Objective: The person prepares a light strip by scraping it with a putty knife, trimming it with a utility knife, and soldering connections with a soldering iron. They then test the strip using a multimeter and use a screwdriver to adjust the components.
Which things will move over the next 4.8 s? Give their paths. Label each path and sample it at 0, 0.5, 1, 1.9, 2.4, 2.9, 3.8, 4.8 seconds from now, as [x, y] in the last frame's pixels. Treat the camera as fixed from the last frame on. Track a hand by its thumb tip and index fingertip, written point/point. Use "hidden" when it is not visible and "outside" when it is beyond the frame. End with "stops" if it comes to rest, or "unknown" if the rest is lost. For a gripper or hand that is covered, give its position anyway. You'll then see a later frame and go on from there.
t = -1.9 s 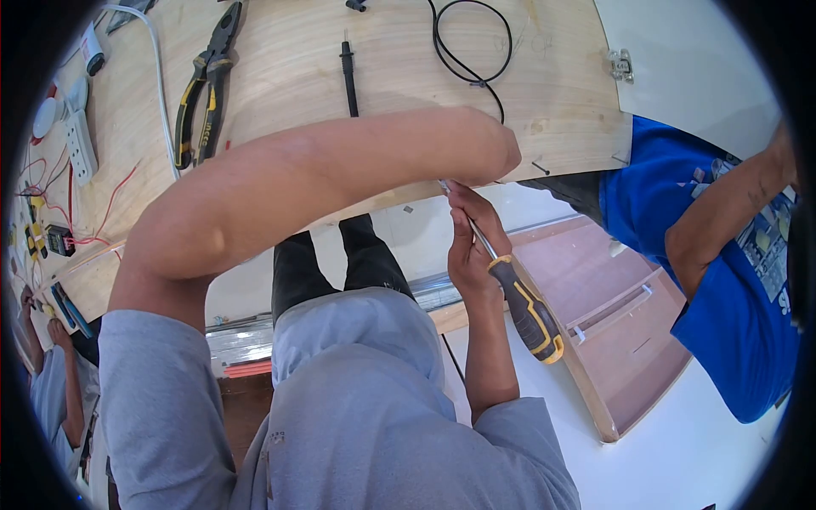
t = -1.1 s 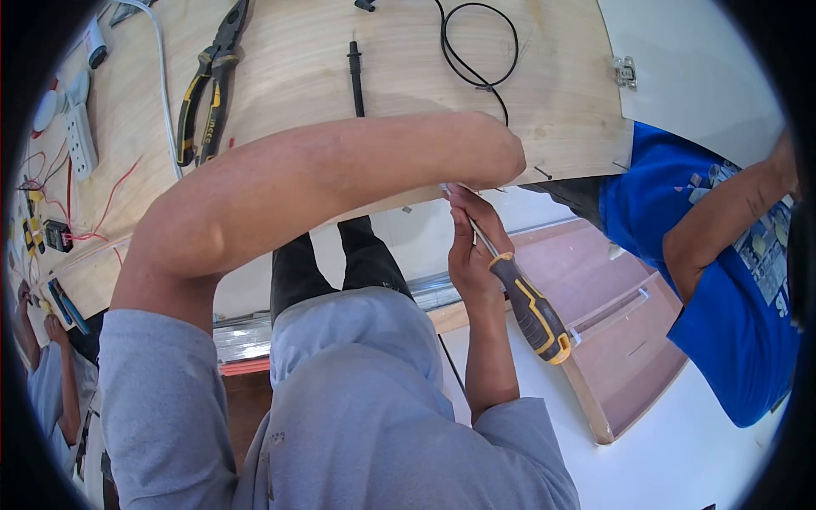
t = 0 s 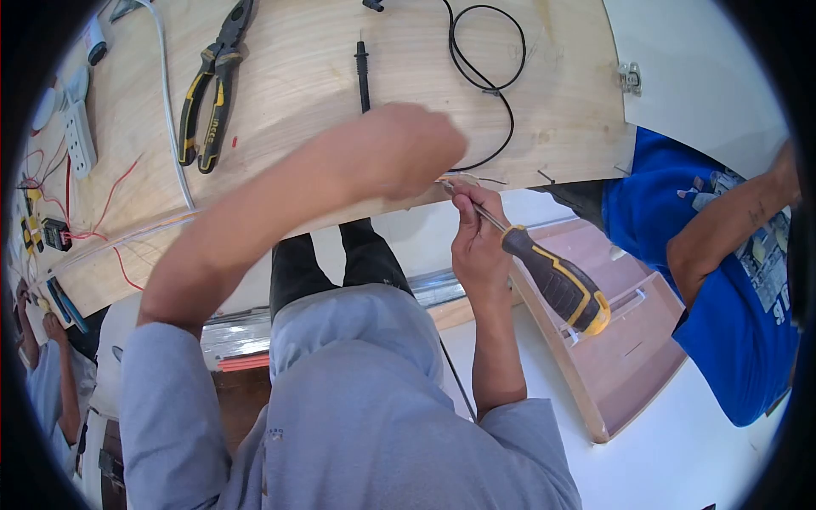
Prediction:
black and yellow screwdriver: [533, 255] [530, 257] [527, 253] [518, 270] [493, 292] [490, 291] [456, 296] [496, 288]
long LED light strip in aluminum channel: [179, 218] [249, 200] [252, 199] stops
left hand: [413, 181]/[419, 168] [399, 189]/[399, 174] stops
right hand: [458, 197]/[457, 188] [460, 195]/[455, 187] [452, 194]/[450, 185] [454, 197]/[451, 187] [445, 206]/[444, 193] [445, 207]/[441, 191] [436, 215]/[434, 199] [450, 211]/[442, 192]

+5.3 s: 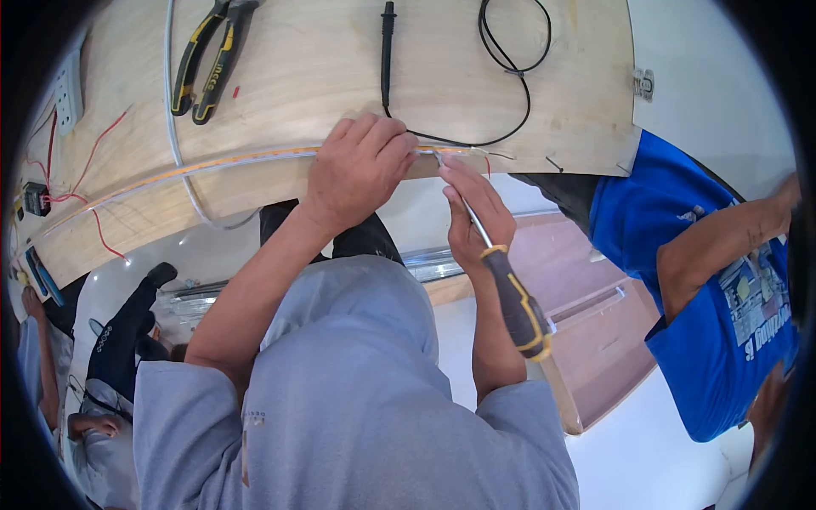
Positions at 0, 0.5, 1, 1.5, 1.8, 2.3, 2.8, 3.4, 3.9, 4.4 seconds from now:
black and yellow screwdriver: [502, 272] [555, 220] [556, 155] [540, 176] [530, 191] [558, 207] [536, 149] [568, 220] [506, 257] [503, 262]
left hand: [409, 155]/[408, 143] [408, 157]/[411, 143] [406, 158]/[409, 142] [406, 157]/[409, 140] [406, 156]/[407, 141] [384, 157]/[384, 132] [360, 156]/[359, 136] [361, 152]/[361, 137] [400, 157]/[407, 138] [422, 156]/[427, 140]
right hand: [448, 183]/[444, 167] [462, 166]/[452, 158] [448, 148]/[452, 146] [440, 153]/[446, 151] [445, 153]/[440, 147] [456, 154]/[450, 145] [431, 143]/[430, 138] [471, 164]/[466, 156] [452, 179]/[455, 163] [459, 181]/[462, 165]

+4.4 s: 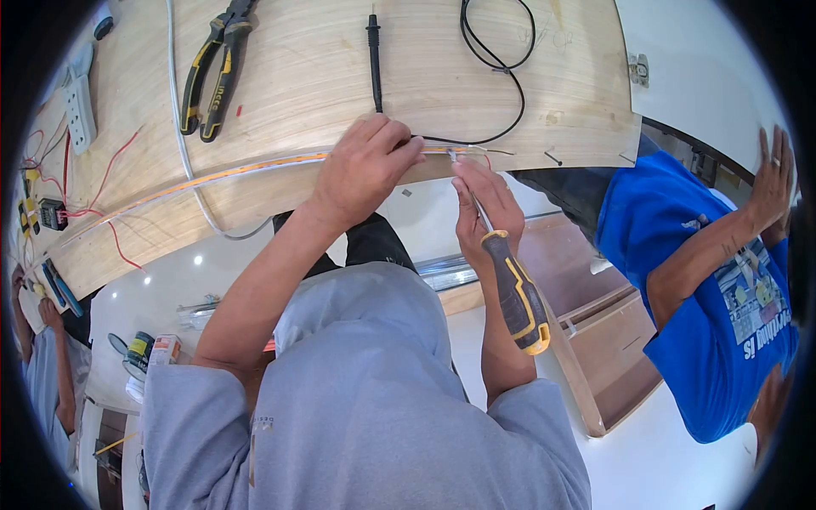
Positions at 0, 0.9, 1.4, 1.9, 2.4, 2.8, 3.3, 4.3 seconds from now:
black and yellow screwdriver: [504, 259] [481, 271] [479, 270] [497, 259] [508, 263] [497, 258] [494, 262] [510, 265]

